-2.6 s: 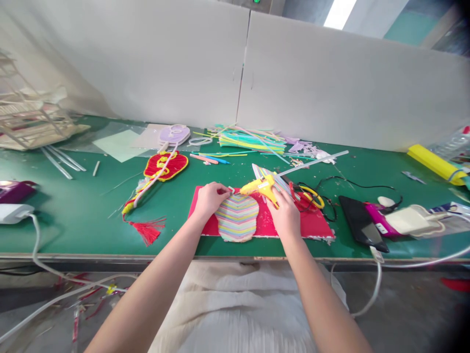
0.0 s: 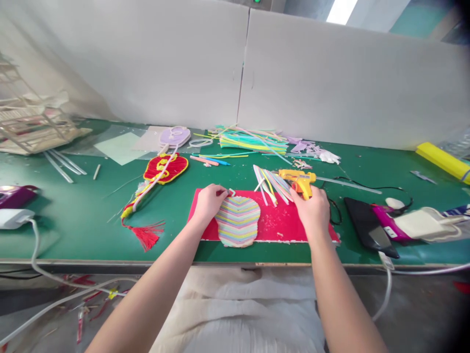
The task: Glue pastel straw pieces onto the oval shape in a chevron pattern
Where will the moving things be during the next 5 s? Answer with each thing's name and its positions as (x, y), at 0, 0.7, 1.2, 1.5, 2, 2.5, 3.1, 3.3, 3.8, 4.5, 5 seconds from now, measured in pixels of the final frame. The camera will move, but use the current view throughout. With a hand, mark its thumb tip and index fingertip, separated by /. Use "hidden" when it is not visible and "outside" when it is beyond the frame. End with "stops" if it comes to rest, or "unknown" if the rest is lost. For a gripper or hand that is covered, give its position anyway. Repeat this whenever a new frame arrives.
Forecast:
short pale green straw piece: (231, 191) (235, 189) (238, 187) (240, 186) (244, 192) (239, 194) stops
left hand: (226, 192)/(229, 195) (231, 193)/(234, 195) (233, 189)/(236, 190) (237, 189)/(239, 191) (233, 207)/(231, 200) (236, 202)/(237, 191) (237, 200)/(236, 192) (237, 199)/(236, 192) (238, 196)/(236, 193) (238, 194)/(235, 192) (237, 192)/(235, 192)
right hand: (293, 190)/(303, 189) (295, 179)/(292, 178) (240, 185)/(237, 184) (240, 186)/(240, 187) (248, 188)/(249, 188) (244, 193)/(246, 193) (245, 192)/(247, 193) (245, 192)/(248, 193) (244, 192)/(247, 192) (244, 192)/(242, 193) (243, 194)/(243, 194)

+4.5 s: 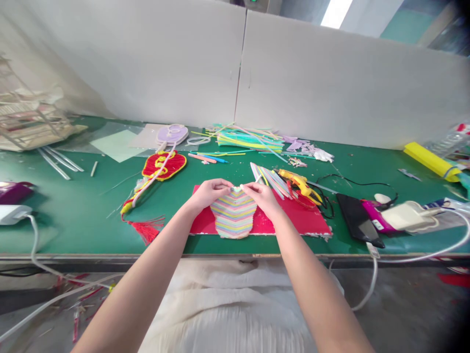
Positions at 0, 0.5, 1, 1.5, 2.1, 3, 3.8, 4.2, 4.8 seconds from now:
right hand: (242, 188)/(240, 189) (241, 190)/(240, 190) (240, 191)/(240, 191) (238, 192)/(239, 191) (238, 192)/(239, 191) (257, 175)/(250, 185) (238, 192)/(239, 185) (239, 190)/(238, 186) (241, 188)/(241, 188)

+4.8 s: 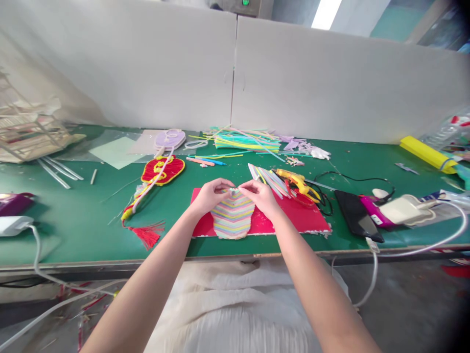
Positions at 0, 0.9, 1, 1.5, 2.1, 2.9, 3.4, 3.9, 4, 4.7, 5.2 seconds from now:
left hand: (235, 193)/(233, 187) (235, 194)/(233, 190) (235, 195)/(233, 190) (235, 193)/(232, 189) (234, 188)/(233, 187) (225, 180)/(222, 182) (232, 189)/(231, 190) (232, 187)/(232, 189) (232, 187)/(233, 186) (232, 191)/(233, 188) (232, 192)/(233, 189)
right hand: (240, 190)/(240, 190) (237, 191)/(238, 192) (237, 191)/(238, 194) (262, 175)/(267, 169) (238, 191)/(238, 192) (239, 189)/(240, 189) (240, 187)/(239, 188) (236, 191)/(237, 191) stops

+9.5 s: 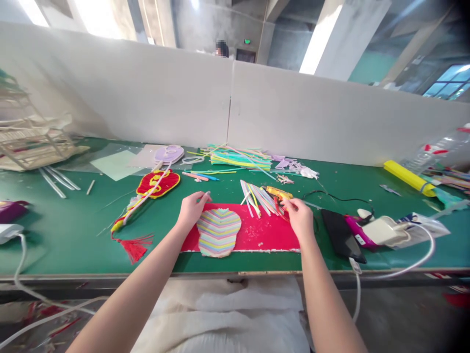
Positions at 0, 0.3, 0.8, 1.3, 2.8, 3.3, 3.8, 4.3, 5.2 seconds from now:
short pale pink straw piece: hidden hidden hidden hidden hidden (291, 159) (287, 148) (235, 179) (229, 195)
right hand: (284, 198)/(282, 205) (261, 205)/(262, 210) (255, 205)/(259, 211) (253, 207)/(255, 214) (297, 166)/(293, 166) (291, 161)/(290, 162) (283, 145)/(283, 150) (233, 177)/(236, 181) (231, 193)/(230, 194)

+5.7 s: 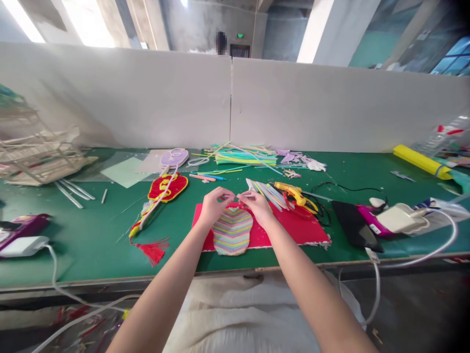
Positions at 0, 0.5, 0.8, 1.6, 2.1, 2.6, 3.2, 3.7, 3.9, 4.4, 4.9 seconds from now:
pastel chevron-striped oval: (232, 230) (232, 230) (232, 230) (234, 221) (234, 218) (234, 216) (235, 216) (235, 218) stops
right hand: (239, 196)/(241, 198) (240, 195)/(242, 200) (241, 194)/(242, 198) (240, 197)/(243, 198) (237, 197)/(241, 200) (240, 196)/(246, 196) (242, 192)/(249, 194) stops

